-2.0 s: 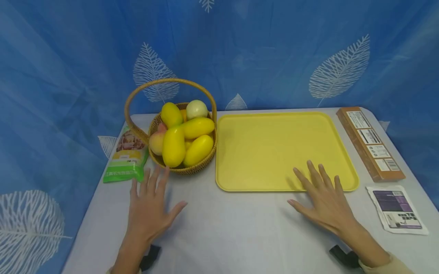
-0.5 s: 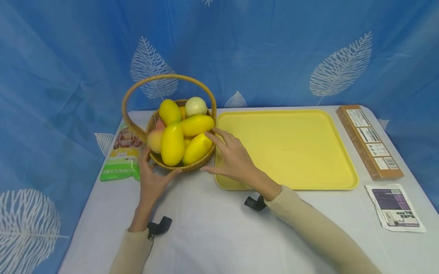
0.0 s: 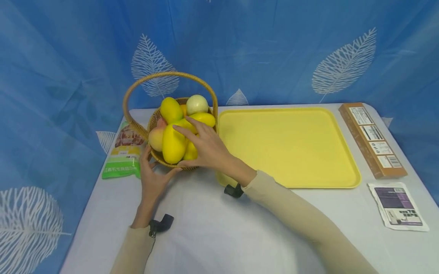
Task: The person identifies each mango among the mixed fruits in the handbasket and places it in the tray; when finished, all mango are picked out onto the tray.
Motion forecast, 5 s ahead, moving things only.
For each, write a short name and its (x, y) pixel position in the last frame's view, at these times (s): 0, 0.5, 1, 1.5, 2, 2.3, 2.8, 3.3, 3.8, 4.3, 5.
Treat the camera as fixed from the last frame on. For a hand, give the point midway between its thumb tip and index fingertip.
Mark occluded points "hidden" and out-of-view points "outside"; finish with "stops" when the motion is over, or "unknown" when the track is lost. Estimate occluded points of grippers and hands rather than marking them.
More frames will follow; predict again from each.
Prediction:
yellow mango: (174, 142) (173, 142) (173, 143) (175, 140) (192, 138) (210, 134) (235, 128) stops
right hand: (177, 147) (169, 150) (169, 150) (171, 146) (188, 145) (207, 140) (233, 132) stops

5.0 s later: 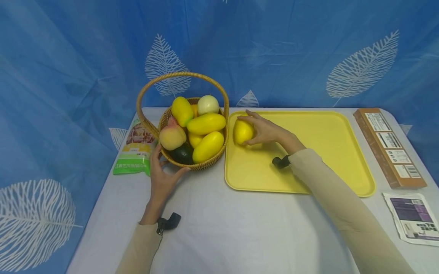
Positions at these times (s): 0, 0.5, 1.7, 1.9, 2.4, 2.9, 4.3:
yellow mango: (209, 147) (209, 147) (208, 147) (207, 147) (203, 147) (200, 147) (196, 149)
right hand: (243, 131) (243, 131) (211, 149) (209, 151) (201, 151) (197, 152) (194, 155)

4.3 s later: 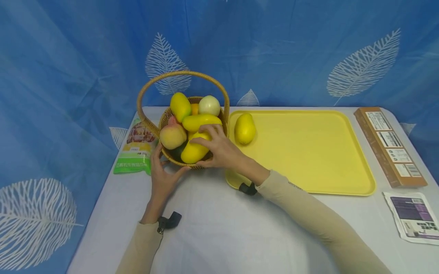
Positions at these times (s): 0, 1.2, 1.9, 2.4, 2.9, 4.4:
yellow mango: (196, 148) (197, 144) (217, 144) (234, 155) (245, 164) (243, 165)
right hand: (194, 154) (199, 146) (220, 146) (239, 158) (248, 165) (242, 170)

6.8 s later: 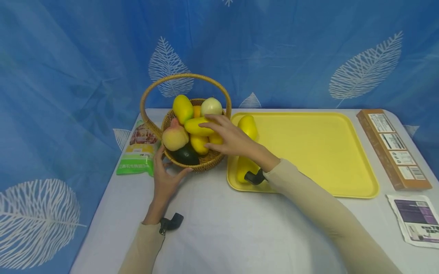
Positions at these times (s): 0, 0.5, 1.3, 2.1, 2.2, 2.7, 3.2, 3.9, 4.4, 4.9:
yellow mango: (202, 127) (202, 129) (204, 139) (215, 141) (217, 141) (226, 140) (248, 132) (270, 135) (270, 133) (270, 131)
right hand: (203, 136) (202, 136) (201, 143) (211, 146) (212, 146) (221, 146) (245, 137) (267, 138) stops

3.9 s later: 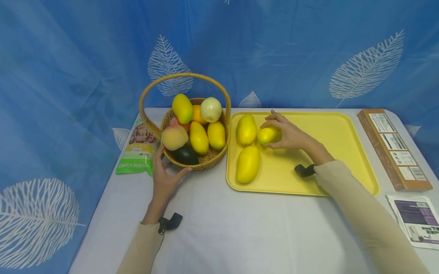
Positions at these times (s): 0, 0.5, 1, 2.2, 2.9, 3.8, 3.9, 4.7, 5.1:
right hand: (266, 138) (268, 137) (268, 135) (272, 132) (272, 129) (223, 144) (214, 147) (197, 145) (198, 146)

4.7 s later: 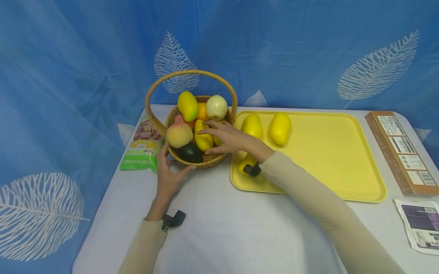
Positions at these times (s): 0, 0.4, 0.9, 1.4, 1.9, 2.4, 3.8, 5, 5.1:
yellow mango: (203, 136) (203, 137) (204, 137) (203, 137) (204, 139) (203, 139) (220, 132) (297, 120) (301, 122)
right hand: (203, 144) (203, 145) (200, 144) (200, 149) (203, 149) (203, 149) (219, 142) (298, 127) (301, 127)

